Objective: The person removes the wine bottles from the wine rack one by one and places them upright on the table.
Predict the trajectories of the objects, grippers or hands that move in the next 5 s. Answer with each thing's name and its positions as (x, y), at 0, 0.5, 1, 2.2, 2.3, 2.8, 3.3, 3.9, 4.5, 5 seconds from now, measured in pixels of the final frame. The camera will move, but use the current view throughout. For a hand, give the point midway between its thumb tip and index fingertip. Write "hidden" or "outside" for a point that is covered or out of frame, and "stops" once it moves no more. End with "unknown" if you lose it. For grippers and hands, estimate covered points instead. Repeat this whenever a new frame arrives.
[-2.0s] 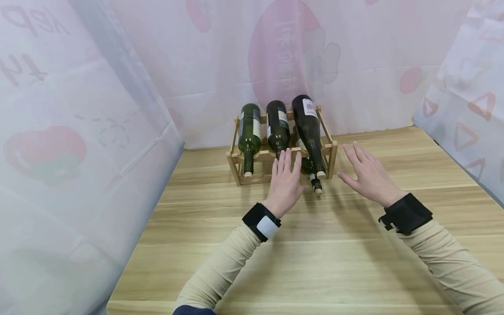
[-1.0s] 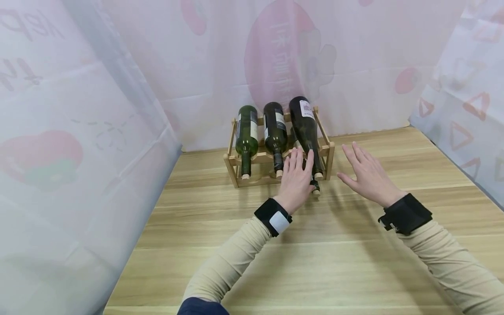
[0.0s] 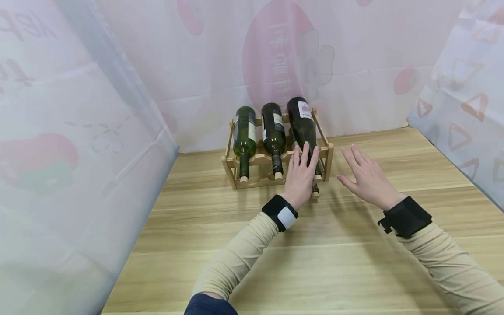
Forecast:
right hand: (334, 163) (333, 164) (334, 165) (335, 166) (336, 166) (338, 165) (339, 164) (338, 163) (332, 161) (324, 159)

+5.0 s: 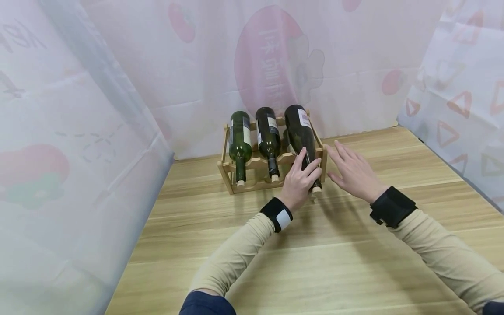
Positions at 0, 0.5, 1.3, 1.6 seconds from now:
right hand: (320, 160) (312, 150) (299, 142) (297, 144)

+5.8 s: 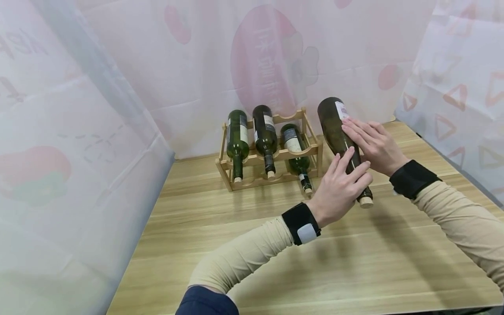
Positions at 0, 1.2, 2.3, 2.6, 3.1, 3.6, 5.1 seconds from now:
dark olive tapered wine bottle with cork: (341, 140) (350, 139) (359, 139) (362, 140) (365, 140) (366, 139) (371, 141)
left hand: (354, 178) (365, 177) (375, 177) (378, 177) (381, 177) (382, 177) (387, 179)
right hand: (340, 136) (350, 135) (360, 135) (363, 134) (366, 135) stops

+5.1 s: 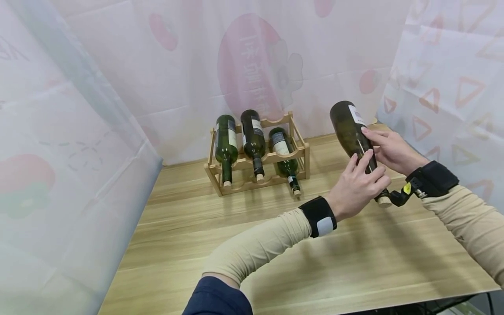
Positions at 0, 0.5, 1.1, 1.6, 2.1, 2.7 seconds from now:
dark olive tapered wine bottle with cork: (354, 142) (361, 143) (363, 142) (366, 144) (366, 142) (357, 137)
left hand: (369, 178) (376, 178) (378, 180) (383, 172) (379, 138) (361, 118)
right hand: (352, 134) (358, 133) (362, 134) (363, 135) unknown

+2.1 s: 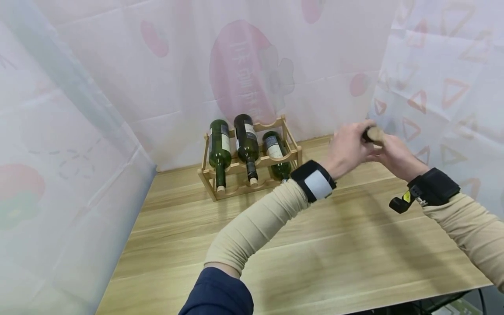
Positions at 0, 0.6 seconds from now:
dark olive tapered wine bottle with cork: (356, 144) (347, 139)
left hand: (368, 140) (350, 120)

